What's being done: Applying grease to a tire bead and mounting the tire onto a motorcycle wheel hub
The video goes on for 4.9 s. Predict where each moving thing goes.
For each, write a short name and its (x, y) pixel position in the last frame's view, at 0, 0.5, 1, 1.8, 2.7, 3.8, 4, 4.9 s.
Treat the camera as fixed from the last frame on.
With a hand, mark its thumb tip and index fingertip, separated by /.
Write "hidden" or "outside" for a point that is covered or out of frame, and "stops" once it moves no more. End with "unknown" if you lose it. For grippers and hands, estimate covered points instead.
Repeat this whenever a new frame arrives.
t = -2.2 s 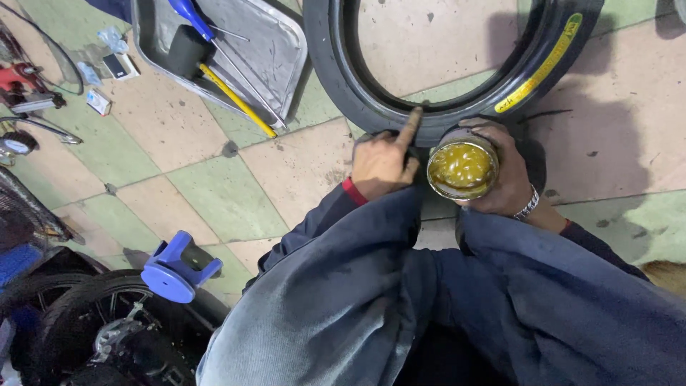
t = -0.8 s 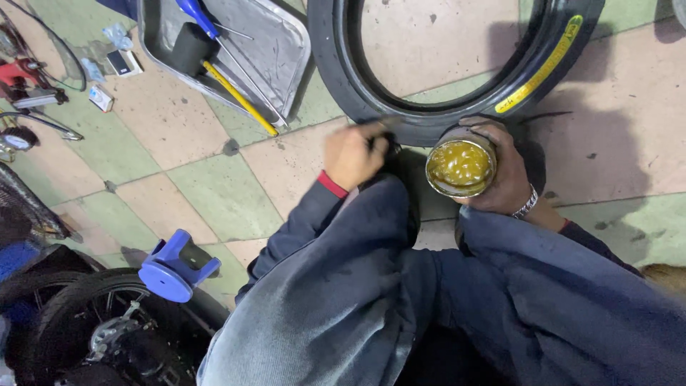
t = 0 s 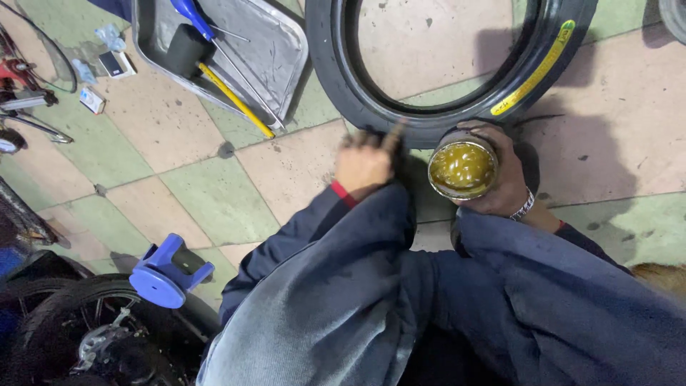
black tire with yellow label: (448, 38) (445, 32) (440, 10) outside stops
jar of yellow grease: (463, 168) (566, 104) (481, 149) (474, 128) (500, 123) (503, 122) (503, 122) (496, 124)
left hand: (391, 151)/(402, 126) (350, 113)/(314, 84) (321, 1)/outside (482, 179)/(497, 120) (368, 87)/(379, 45) (353, 85)/(369, 42) (355, 72)/(355, 32) (419, 122)/(430, 69)
right hand: (449, 204)/(477, 135) (523, 142)/(606, 64) (461, 183)/(503, 115) (458, 159)/(506, 94) (476, 153)/(532, 91) (479, 153)/(537, 93) (479, 153)/(536, 92) (471, 155)/(525, 99)

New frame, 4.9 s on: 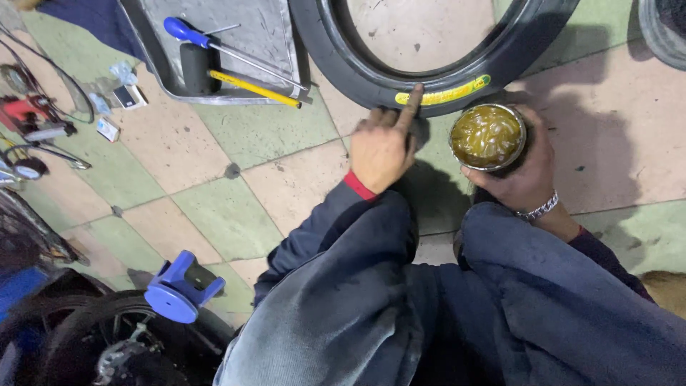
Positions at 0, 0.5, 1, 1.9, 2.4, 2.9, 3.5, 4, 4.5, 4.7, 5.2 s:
black tire with yellow label: (429, 30) (429, 30) (429, 30) (429, 30) outside outside hidden hidden (101, 142) (110, 124) outside
jar of yellow grease: (488, 137) (491, 140) (500, 141) (563, 109) stops
silver wheel hub: (665, 30) (665, 30) (665, 30) (665, 30) (665, 30) outside outside outside outside (616, 25) (370, 8)
left hand: (412, 137)/(418, 88) (338, 103)/(345, 61) (316, 67)/(332, 24) (344, 147)/(341, 136) (301, 79)/(337, 80) (336, 21)/outside outside outside (240, 56)/(186, 4) (227, 37)/outside outside
right hand: (464, 168)/(514, 112) (469, 170)/(519, 113) (472, 169)/(520, 113) (524, 128)/(604, 92) unknown

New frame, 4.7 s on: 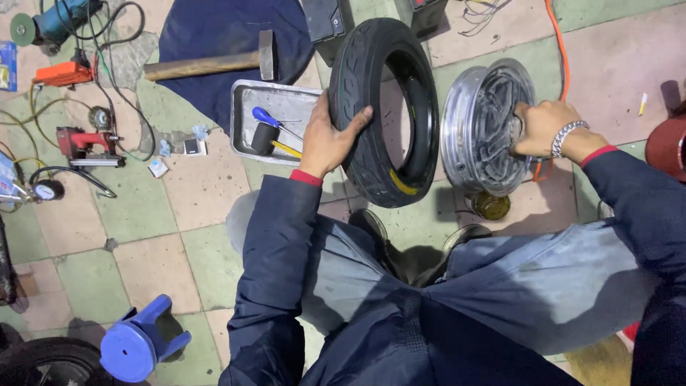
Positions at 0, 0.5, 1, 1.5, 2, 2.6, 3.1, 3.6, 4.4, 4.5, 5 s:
black tire with yellow label: (383, 113) (367, 104) (377, 104) (387, 98) (371, 88) (343, 94) (379, 102) (387, 103) (390, 88) (391, 92) (384, 85)
silver wheel hub: (489, 128) (417, 115) (436, 108) (437, 109) (426, 75) (403, 88) (426, 93) (436, 105) (444, 93) (448, 93) (443, 82)
left hand: (368, 111)/(328, 89) (370, 92)/(326, 81) (387, 98)/(342, 74) (398, 91)/(351, 69) (388, 80)/(346, 57) (354, 101)/(327, 87) (405, 119)/(363, 104) (401, 82)/(380, 82) (406, 86)/(364, 78) (408, 129)/(362, 104) (389, 123)/(341, 114)
right hand: (524, 147)/(526, 122) (451, 134)/(452, 103) (467, 129)/(456, 99) (466, 131)/(448, 73) (413, 78)/(415, 61) (370, 68)/(379, 58) (433, 94)/(445, 91) (432, 89)/(448, 86) (435, 115)/(445, 108) (439, 104)/(455, 98) (436, 81)/(459, 75)

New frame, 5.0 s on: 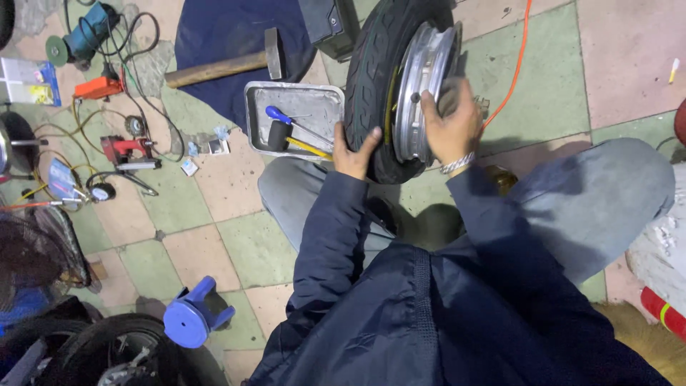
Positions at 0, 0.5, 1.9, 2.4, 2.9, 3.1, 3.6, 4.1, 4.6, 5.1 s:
black tire with yellow label: (381, 88) (393, 85) (383, 85) (388, 80) (409, 91) (391, 85) (374, 76) (362, 103) (391, 144) (364, 122)
silver wheel hub: (428, 94) (436, 103) (455, 87) (447, 94) (463, 98) (448, 98) (418, 93) (398, 97) (394, 121) (404, 111)
left hand: (384, 130)/(341, 119) (378, 93)/(372, 85) (367, 87)/(365, 79) (375, 93)/(363, 74) (417, 81)/(384, 72) (384, 56)/(369, 54) (382, 62)/(360, 54) (356, 93)/(332, 101) (337, 111)/(321, 114) (349, 127)/(324, 118)
right hand: (425, 89)/(447, 80) (451, 51)/(460, 68) (446, 138)/(467, 124) (439, 115)/(473, 118) (465, 91)/(481, 104) (449, 114)/(466, 125) (414, 84)/(438, 70) (379, 90)/(391, 63) (348, 141)/(345, 116) (379, 78)/(385, 76)

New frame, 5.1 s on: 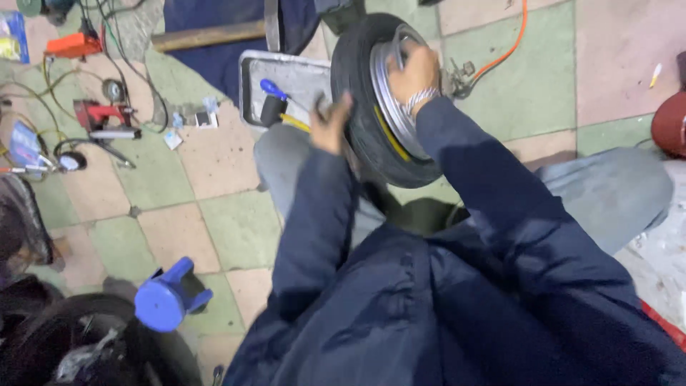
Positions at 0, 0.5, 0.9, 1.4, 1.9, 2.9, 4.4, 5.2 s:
black tire with yellow label: (370, 102) (361, 93) (373, 89) (382, 126) (378, 161) (320, 156) (334, 166) (326, 158)
silver wheel hub: (409, 94) (397, 87) (411, 91) (420, 122) (393, 149) hidden (370, 149) (365, 143)
left hand: (357, 104)/(329, 96) (371, 123)/(320, 112) (358, 122)/(344, 115) (380, 135)/(345, 140) (325, 152)/(329, 165) (341, 168)/(329, 179) (318, 184)/(328, 185) (317, 176)/(330, 189)
right hand: (387, 58)/(393, 57) (378, 43)/(383, 41) (396, 37)/(419, 44) (397, 126)/(399, 106) (343, 169)/(343, 154) unknown

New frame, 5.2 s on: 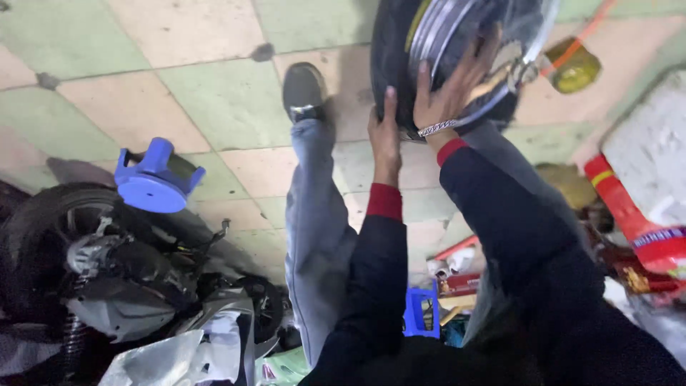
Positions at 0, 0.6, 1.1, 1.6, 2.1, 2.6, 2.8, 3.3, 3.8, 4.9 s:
black tire with yellow label: (405, 59) (432, 63) (434, 54) (448, 82) (461, 133) (441, 129) (441, 125) (439, 127) (438, 125) (430, 93)
silver wheel hub: (482, 54) (485, 76) (474, 65) (497, 86) (499, 126) (464, 122) (461, 120) (462, 116) (475, 119) (477, 91)
left hand: (395, 94)/(391, 95) (422, 84)/(398, 76) (397, 79)/(384, 86) (443, 140)/(416, 139) (422, 138)/(380, 129) (399, 118)/(372, 120) (391, 119)/(366, 121) (399, 112)/(374, 119) (406, 150)/(400, 142) (454, 179)/(411, 144)
right hand: (425, 65)/(474, 33) (459, 67)/(510, 60) (423, 68)/(481, 53) (457, 95)/(515, 73) (457, 152)/(461, 131) (409, 123)/(426, 88) (404, 115)/(421, 85) (406, 94)/(425, 71) (431, 146)/(442, 106) (458, 117)/(472, 136)

